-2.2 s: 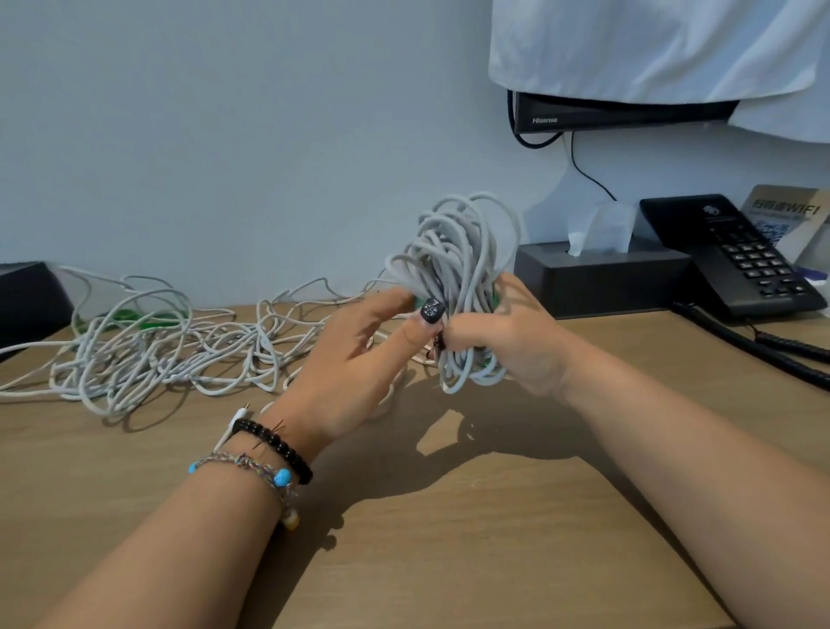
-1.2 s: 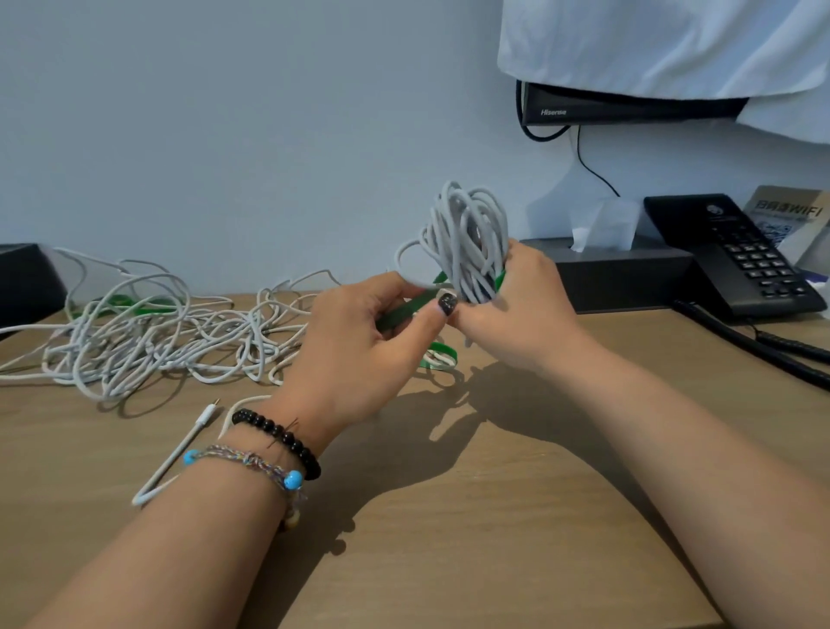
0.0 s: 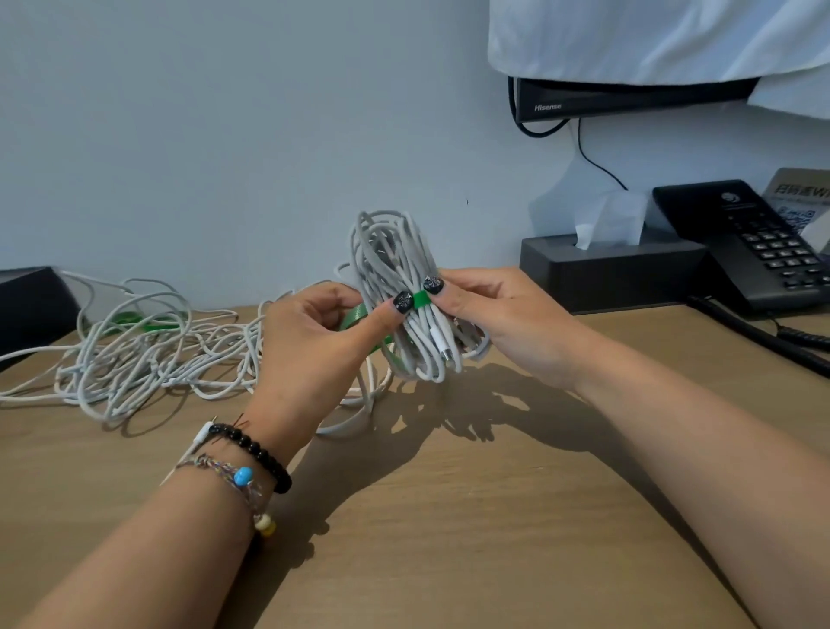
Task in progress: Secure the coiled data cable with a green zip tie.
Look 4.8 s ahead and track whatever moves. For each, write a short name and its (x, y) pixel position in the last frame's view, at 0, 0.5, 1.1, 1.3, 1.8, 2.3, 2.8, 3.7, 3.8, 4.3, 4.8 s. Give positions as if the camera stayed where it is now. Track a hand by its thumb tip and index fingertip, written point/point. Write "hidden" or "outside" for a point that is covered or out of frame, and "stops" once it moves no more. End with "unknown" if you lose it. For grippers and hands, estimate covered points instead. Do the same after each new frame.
coiled white data cable: (410, 296) (426, 284) (422, 264) (422, 252) (429, 252) (421, 253) (411, 261) (469, 255) (490, 242) (523, 230) (418, 284)
green cable tie: (415, 301) (427, 301) (421, 279) (416, 276) (446, 259) (442, 265) (417, 275) (449, 277) (466, 260) (490, 251) (439, 300)
left hand: (408, 303)/(391, 317) (398, 311)/(416, 312) (403, 284)/(408, 289) (399, 288)/(417, 283) (398, 295)/(411, 300) (396, 307)/(413, 330) (387, 312)/(424, 305) (388, 306)/(384, 326) (384, 305)/(383, 325) (388, 285)/(387, 318) (370, 320)/(405, 292)
right hand: (430, 292)/(400, 288) (443, 293)/(426, 283) (431, 269)/(432, 245) (421, 265)/(449, 236) (419, 268)/(466, 229) (414, 283)/(463, 246) (440, 257)/(443, 223) (451, 288)/(456, 256) (471, 270)/(478, 244) (500, 256)/(518, 247) (406, 317)/(402, 279)

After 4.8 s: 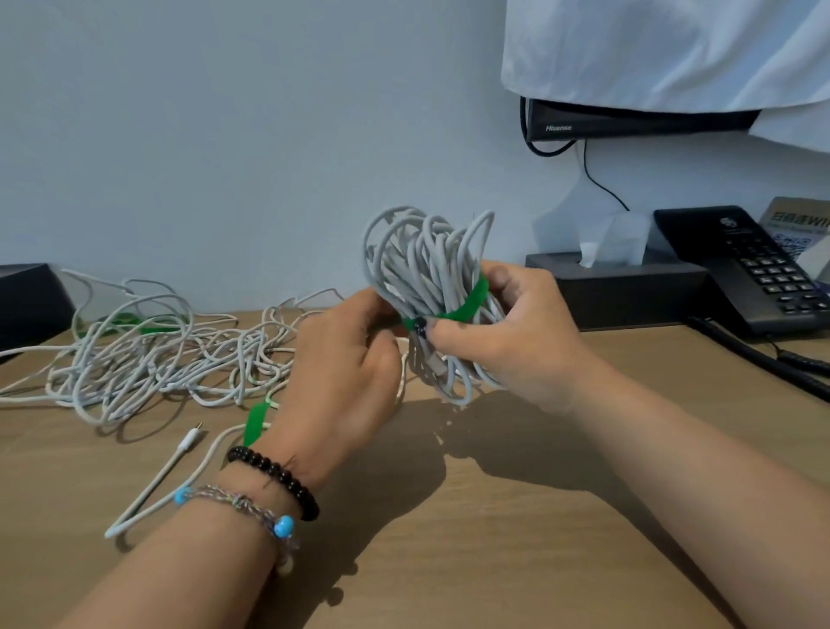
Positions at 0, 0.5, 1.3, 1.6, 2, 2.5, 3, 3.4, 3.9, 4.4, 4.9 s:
coiled white data cable: (434, 296) (448, 281) (444, 303) (435, 294) (446, 284) (467, 260) (427, 278) (448, 278) (461, 286) (458, 291) (443, 295)
green cable tie: (454, 313) (458, 298) (441, 314) (435, 307) (435, 300) (473, 270) (428, 293) (430, 292) (426, 286) (439, 298) (440, 311)
left hand: (383, 330)/(419, 304) (404, 326)/(423, 341) (412, 332)/(446, 343) (407, 327)/(432, 331) (420, 332)/(454, 321) (413, 339)/(445, 330) (406, 322)/(438, 310) (412, 326)/(451, 299) (403, 312)/(443, 298) (403, 307)/(429, 317) (411, 318)/(439, 346)
right hand: (421, 329)/(418, 290) (428, 309)/(436, 277) (452, 273)/(438, 313) (453, 284)/(427, 293) (444, 284)/(461, 265) (454, 282)/(506, 245) (450, 283)/(452, 274) (446, 296)/(447, 256) (452, 295)/(433, 281) (444, 299)/(450, 277) (448, 271)/(430, 287)

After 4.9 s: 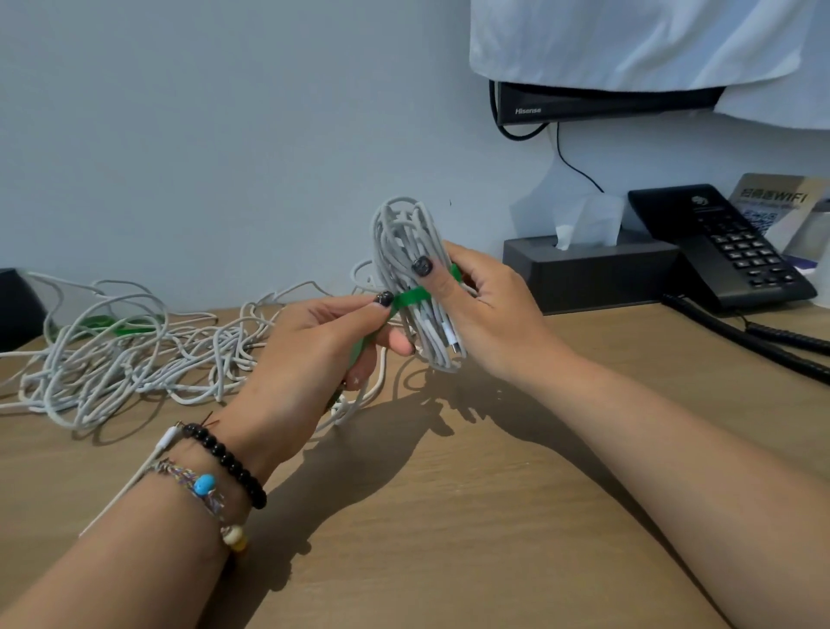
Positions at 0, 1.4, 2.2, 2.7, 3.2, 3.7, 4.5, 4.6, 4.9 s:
coiled white data cable: (415, 281) (420, 261) (405, 286) (416, 286) (413, 284) (437, 281) (433, 280) (433, 280) (420, 277)
green cable tie: (411, 297) (426, 270) (405, 286) (416, 291) (431, 297) (428, 288) (424, 297) (422, 296) (415, 290)
left hand: (383, 306)/(410, 331) (370, 300)/(380, 339) (385, 320)/(396, 324) (377, 318)/(396, 302) (377, 309)/(393, 319) (374, 297)/(378, 314) (373, 283)/(373, 305) (368, 280)/(372, 303) (361, 278)/(367, 299)
right hand: (418, 257)/(402, 274) (421, 269)/(428, 272) (423, 278)/(422, 251) (393, 306)/(396, 285) (393, 315)/(408, 278) (418, 259)/(427, 272) (451, 264)/(429, 288) (450, 275)/(426, 276) (431, 286)/(413, 271)

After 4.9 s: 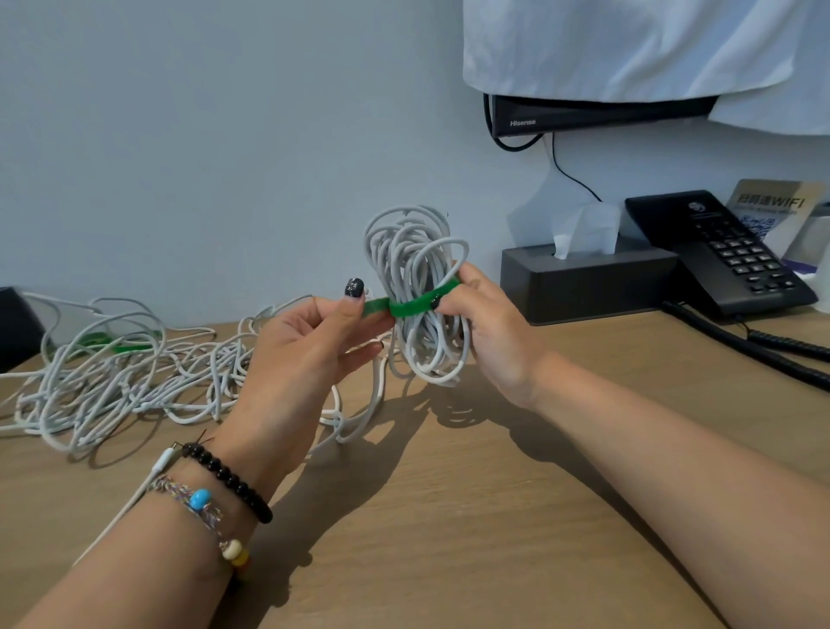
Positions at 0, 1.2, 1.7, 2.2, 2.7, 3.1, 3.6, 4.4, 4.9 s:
coiled white data cable: (418, 292) (418, 288) (400, 293) (386, 305) (355, 351) (287, 359) hidden (224, 406) (386, 330)
green cable tie: (412, 306) (420, 290) (409, 291) (402, 295) (389, 334) (302, 357) hidden (244, 459) (364, 326)
left hand: (358, 296)/(364, 317) (370, 308)/(364, 296) (372, 312)/(345, 295) (372, 307)/(340, 289) (336, 358)/(287, 344) (234, 399)/(254, 366) unknown
right hand: (428, 301)/(411, 286) (416, 299)/(423, 267) (408, 307)/(394, 286) (396, 302)/(379, 314) (374, 350)/(380, 387) (292, 387)/(299, 338) unknown

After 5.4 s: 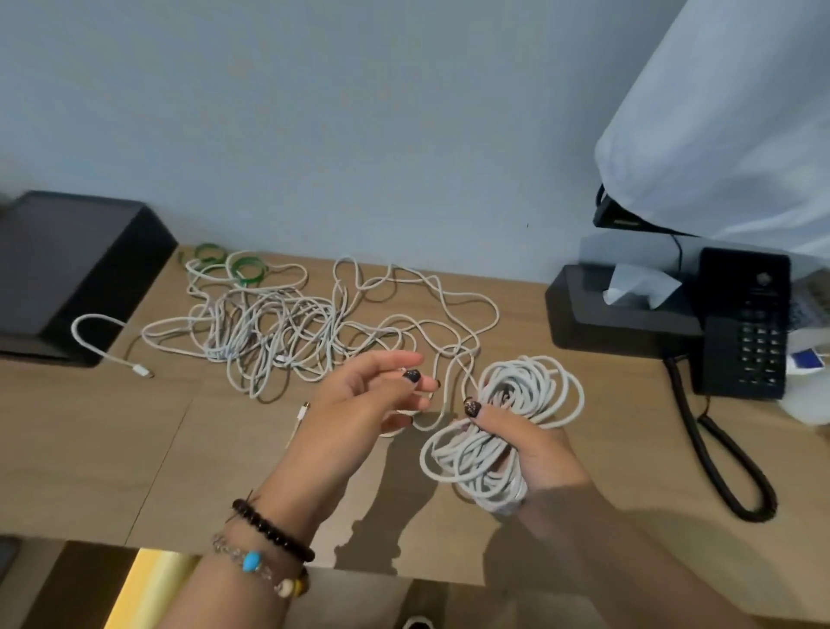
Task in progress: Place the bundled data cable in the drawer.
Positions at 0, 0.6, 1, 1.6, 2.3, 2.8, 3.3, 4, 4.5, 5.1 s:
coiled white data cable: (503, 428) (463, 409) (286, 364) (49, 329) outside outside outside (19, 361) outside outside
green cable tie: (446, 408) (457, 427) (282, 360) (32, 321) outside outside outside (22, 351) outside outside
dark gray plastic drawer: (29, 350) (29, 350) (29, 350) (17, 349) outside outside outside stops
left hand: (408, 383)/(424, 362) (306, 392)/(324, 363) (120, 353)/(140, 338) outside/(22, 331) outside outside outside (21, 381)/(25, 357) outside outside
right hand: (468, 421)/(456, 417) (414, 423)/(416, 410) (237, 351)/(242, 357) outside outside outside outside (50, 377)/(41, 365) outside/(1, 379) outside

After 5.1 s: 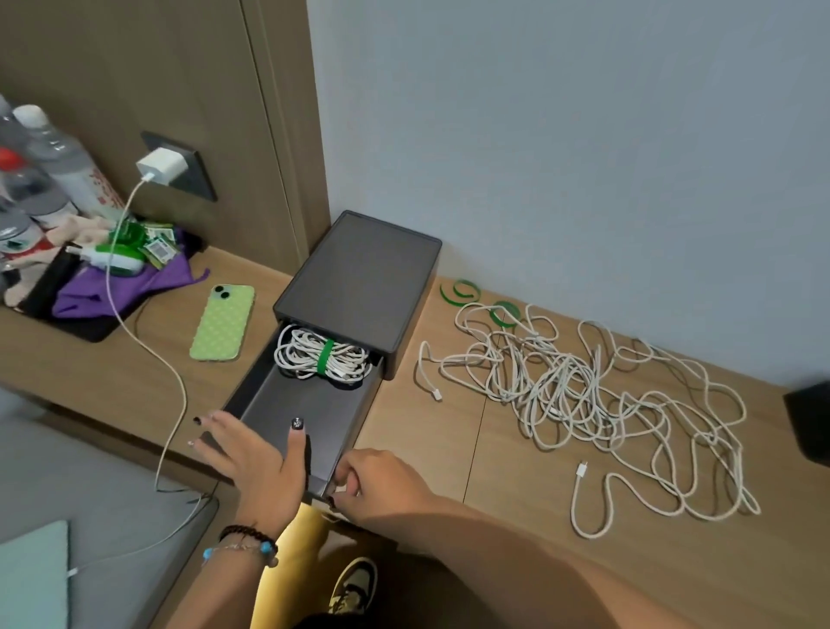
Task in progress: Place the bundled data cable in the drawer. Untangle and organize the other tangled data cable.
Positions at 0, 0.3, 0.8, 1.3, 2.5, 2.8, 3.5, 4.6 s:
dark gray plastic drawer: (301, 418) (302, 413) (302, 410) (311, 401) (331, 351) stops
left hand: (304, 426)/(220, 412) (286, 420)/(204, 410) (305, 433)/(239, 395) (305, 433)/(248, 378) (361, 369)/(310, 316) (391, 374)/(344, 320) (568, 486)/(527, 409) (646, 539)/(629, 486)
right hand: (335, 489)/(336, 473) (326, 488)/(340, 473) (324, 481)/(336, 484) (319, 457)/(337, 447) (382, 352)/(400, 321) (449, 359)/(462, 319) (665, 480)/(693, 439) (663, 524)/(665, 491)

